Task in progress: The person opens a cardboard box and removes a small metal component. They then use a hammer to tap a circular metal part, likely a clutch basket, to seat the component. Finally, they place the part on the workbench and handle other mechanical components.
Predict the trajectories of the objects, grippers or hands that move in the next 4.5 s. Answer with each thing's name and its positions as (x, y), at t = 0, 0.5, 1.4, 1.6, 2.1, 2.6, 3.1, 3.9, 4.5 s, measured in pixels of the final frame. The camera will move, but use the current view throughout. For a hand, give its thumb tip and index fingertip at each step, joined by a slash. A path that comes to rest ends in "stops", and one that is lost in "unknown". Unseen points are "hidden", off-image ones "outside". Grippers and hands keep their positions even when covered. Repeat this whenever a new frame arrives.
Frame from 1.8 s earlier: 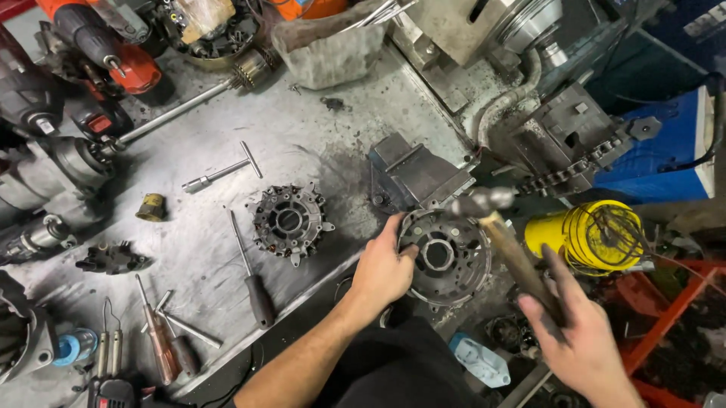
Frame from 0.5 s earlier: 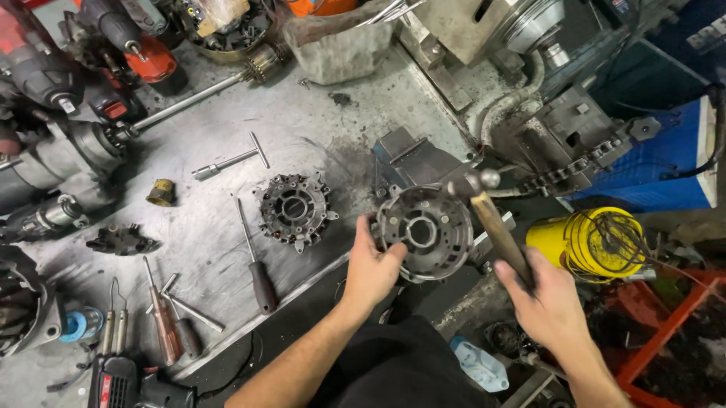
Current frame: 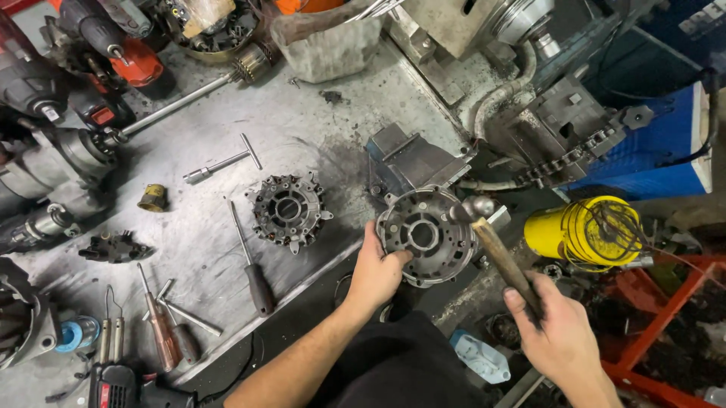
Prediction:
ball-peen hammer with wooden handle: (499, 252) (508, 252) (496, 255) (485, 260) (485, 257) (528, 243) (519, 260) (512, 252) (497, 251)
light grey round alternator housing: (427, 236) (430, 241) (428, 247) (428, 245) (427, 243) (438, 246) (438, 237) (435, 235) (442, 238)
left hand: (409, 254)/(395, 216) (413, 260)/(396, 226) (409, 263)/(389, 228) (409, 261)/(388, 225) (408, 260)/(391, 225) (418, 263)/(411, 230) (415, 248)/(404, 214) (408, 233)/(397, 198) (442, 262)/(404, 179)
right hand: (509, 294)/(526, 277) (518, 295)/(535, 278) (501, 293)/(530, 291) (500, 293)/(522, 287) (492, 295)/(517, 298) (538, 290)/(549, 284) (535, 304)/(544, 297) (527, 290)/(537, 296) (512, 298)/(529, 291)

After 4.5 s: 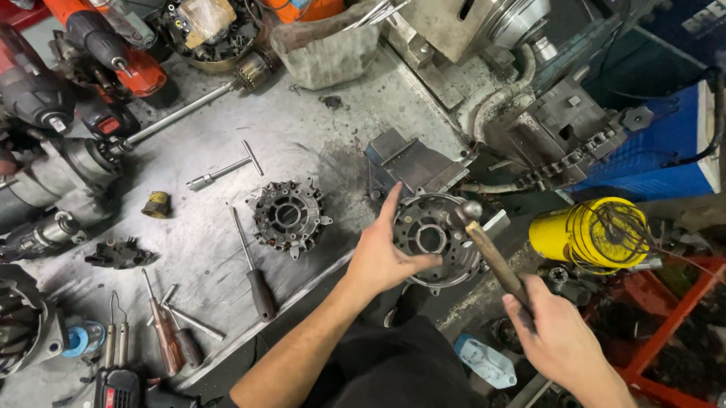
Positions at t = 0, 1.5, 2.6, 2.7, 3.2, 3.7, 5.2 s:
ball-peen hammer with wooden handle: (491, 252) (492, 244) (509, 233) (485, 252) (471, 243) (461, 248) (490, 259)
light grey round alternator housing: (434, 239) (442, 243) (441, 244) (440, 244) (439, 246) (443, 252) (436, 251)
left hand: (435, 262)/(397, 182) (433, 266)/(421, 190) (431, 269)/(419, 192) (432, 269)/(419, 190) (431, 267)/(410, 185) (434, 272)/(416, 198) (421, 267)/(408, 234)
right hand: (506, 298)/(524, 290) (507, 290)/(534, 289) (507, 280)/(533, 281) (498, 287)/(524, 285) (488, 283)/(516, 277) (479, 288)/(504, 282) (502, 303)/(525, 306)

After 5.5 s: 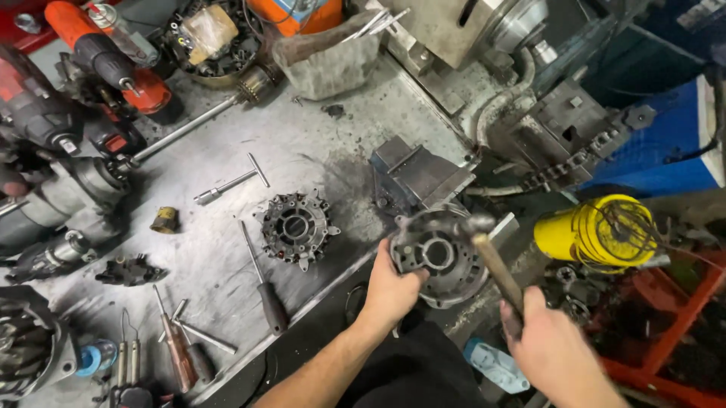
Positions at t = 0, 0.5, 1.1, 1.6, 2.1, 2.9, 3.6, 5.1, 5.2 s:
ball-peen hammer with wooden handle: (495, 264) (492, 256) (485, 246) (468, 243) (467, 137) (353, 138) stops
light grey round alternator housing: (441, 256) (441, 254) (438, 257) (437, 256) (387, 280) outside outside outside outside
left hand: (427, 271)/(406, 233) (426, 270)/(410, 235) (420, 271)/(401, 236) (419, 270)/(401, 233) (373, 297)/(381, 263) outside outside outside outside
right hand: (513, 301)/(537, 297) (499, 294)/(524, 292) (505, 284)/(532, 281) (492, 281)/(517, 278) (485, 159)/(515, 153) (399, 133)/(402, 110) outside outside outside

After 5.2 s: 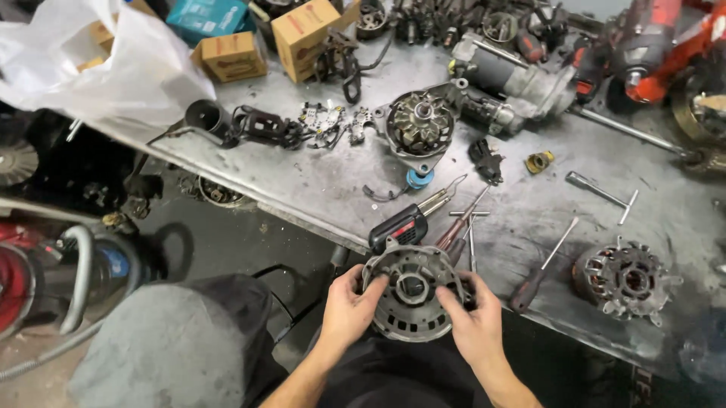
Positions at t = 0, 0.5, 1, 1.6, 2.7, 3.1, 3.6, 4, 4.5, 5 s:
light grey round alternator housing: (413, 292) (401, 320) (509, 385) outside outside outside outside outside stops
left hand: (385, 278)/(387, 276) (390, 298)/(403, 286) (484, 365)/(484, 309) outside/(713, 385) outside outside outside outside stops
right hand: (440, 290)/(445, 278) (421, 367)/(442, 332) (523, 407)/(535, 381) outside outside outside outside outside outside outside

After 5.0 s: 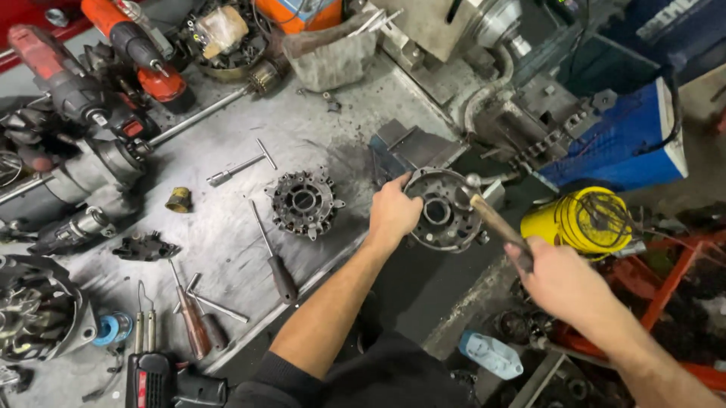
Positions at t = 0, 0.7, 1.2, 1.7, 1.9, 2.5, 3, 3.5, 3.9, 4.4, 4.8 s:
ball-peen hammer with wooden handle: (492, 218) (519, 155) (395, 102) (367, 114) stops
light grey round alternator housing: (442, 210) (437, 211) (328, 314) (272, 354) (262, 371) (215, 379) (218, 395) (222, 388) (249, 335) (214, 270) (217, 264)
left hand: (416, 198)/(408, 172) (413, 201)/(402, 173) (313, 317)/(317, 303) (259, 356)/(272, 342) (239, 383)/(258, 375) outside outside outside outside/(157, 387) (216, 312)/(151, 301) (226, 285)/(156, 281)
right hand: (510, 255)/(533, 266) (540, 193)/(556, 203) (409, 111)/(433, 107) (317, 222)/(310, 191) outside/(179, 365) (197, 402)/(200, 391) outside (240, 400)/(242, 400) (280, 345)/(279, 344) (305, 220)/(328, 189) (302, 211)/(316, 192)

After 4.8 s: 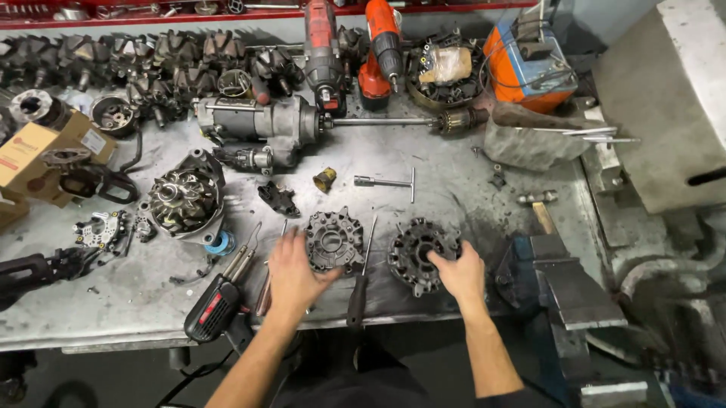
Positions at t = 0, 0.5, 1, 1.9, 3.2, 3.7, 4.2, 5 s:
dark grey round alternator housing: (425, 253) (427, 273) (470, 204) (451, 190) stops
copper-wound stator ring: (408, 258) (399, 278) (396, 310) (424, 300) hidden (271, 306) stops
left hand: (340, 269)/(302, 231) (381, 249)/(409, 257) (363, 279)/(381, 291) (385, 270)/(378, 270) (289, 319)/(288, 307) (68, 281)/(60, 274) (90, 253)/(94, 257) (17, 237)/(22, 234)
right hand: (431, 253)/(451, 244) (448, 271)/(442, 262) (477, 205)/(504, 213) (442, 299)/(433, 289) unknown

